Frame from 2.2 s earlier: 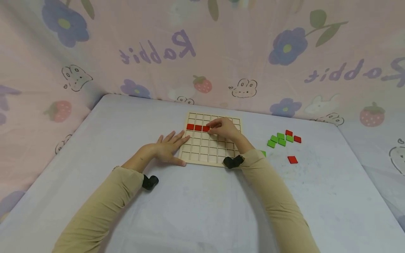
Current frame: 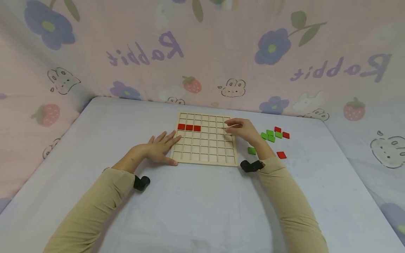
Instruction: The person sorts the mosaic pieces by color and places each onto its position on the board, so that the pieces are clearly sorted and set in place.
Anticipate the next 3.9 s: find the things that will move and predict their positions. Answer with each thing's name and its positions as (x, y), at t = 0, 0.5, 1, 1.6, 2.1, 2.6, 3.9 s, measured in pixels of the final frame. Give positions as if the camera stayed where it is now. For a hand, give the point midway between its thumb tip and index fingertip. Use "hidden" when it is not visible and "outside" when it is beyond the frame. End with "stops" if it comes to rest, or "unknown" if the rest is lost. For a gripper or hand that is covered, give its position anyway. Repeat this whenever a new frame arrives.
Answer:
right hand: (228, 126) (235, 127) (246, 127) (255, 126) (264, 124) (273, 123) (277, 129)

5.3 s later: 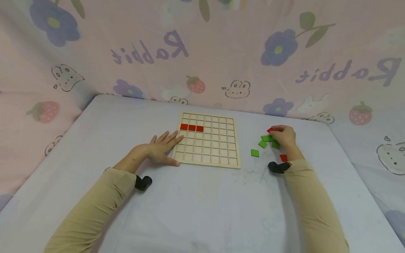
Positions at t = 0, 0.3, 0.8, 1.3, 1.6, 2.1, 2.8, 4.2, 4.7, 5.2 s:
red square mosaic tile: (270, 130) (268, 130) (265, 130) (262, 129) (258, 128) (252, 128) (243, 126) (221, 125) (215, 127) (211, 129)
right hand: (275, 130) (272, 130) (269, 129) (264, 128) (261, 127) (254, 127) (245, 126) (222, 125) (215, 127) (212, 129)

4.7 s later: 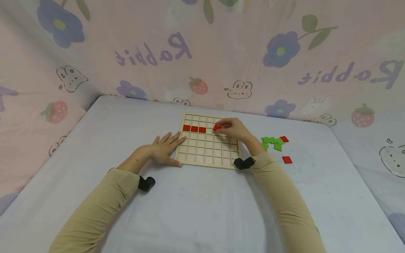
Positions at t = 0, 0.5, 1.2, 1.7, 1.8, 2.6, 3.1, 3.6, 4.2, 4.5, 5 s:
right hand: (218, 128) (214, 131) (212, 131) (212, 130) (212, 129) (223, 127) (232, 127) (240, 128) (251, 130) (255, 130) (263, 131)

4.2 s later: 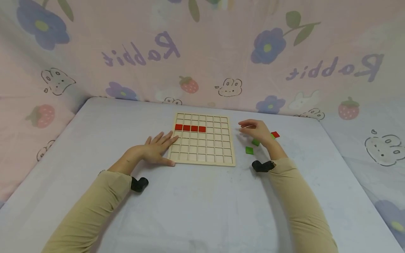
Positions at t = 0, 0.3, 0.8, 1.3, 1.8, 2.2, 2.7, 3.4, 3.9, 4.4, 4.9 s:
right hand: (242, 127) (246, 127) (255, 128) (262, 128) (268, 128) (273, 129) (276, 131) (278, 136) (278, 138) (278, 137) (275, 136)

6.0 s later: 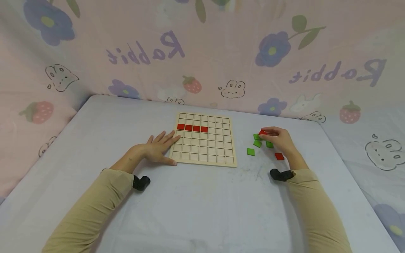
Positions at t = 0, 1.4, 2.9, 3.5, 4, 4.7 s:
red square mosaic tile: (263, 133) (243, 129) (223, 127) (215, 128) (213, 129) (212, 130)
right hand: (264, 132) (244, 129) (222, 127) (214, 128) stops

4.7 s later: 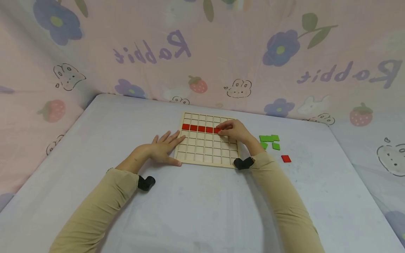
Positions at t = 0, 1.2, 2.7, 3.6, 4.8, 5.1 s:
right hand: (220, 130) (232, 130) (257, 135) (269, 139) (282, 146) (284, 149)

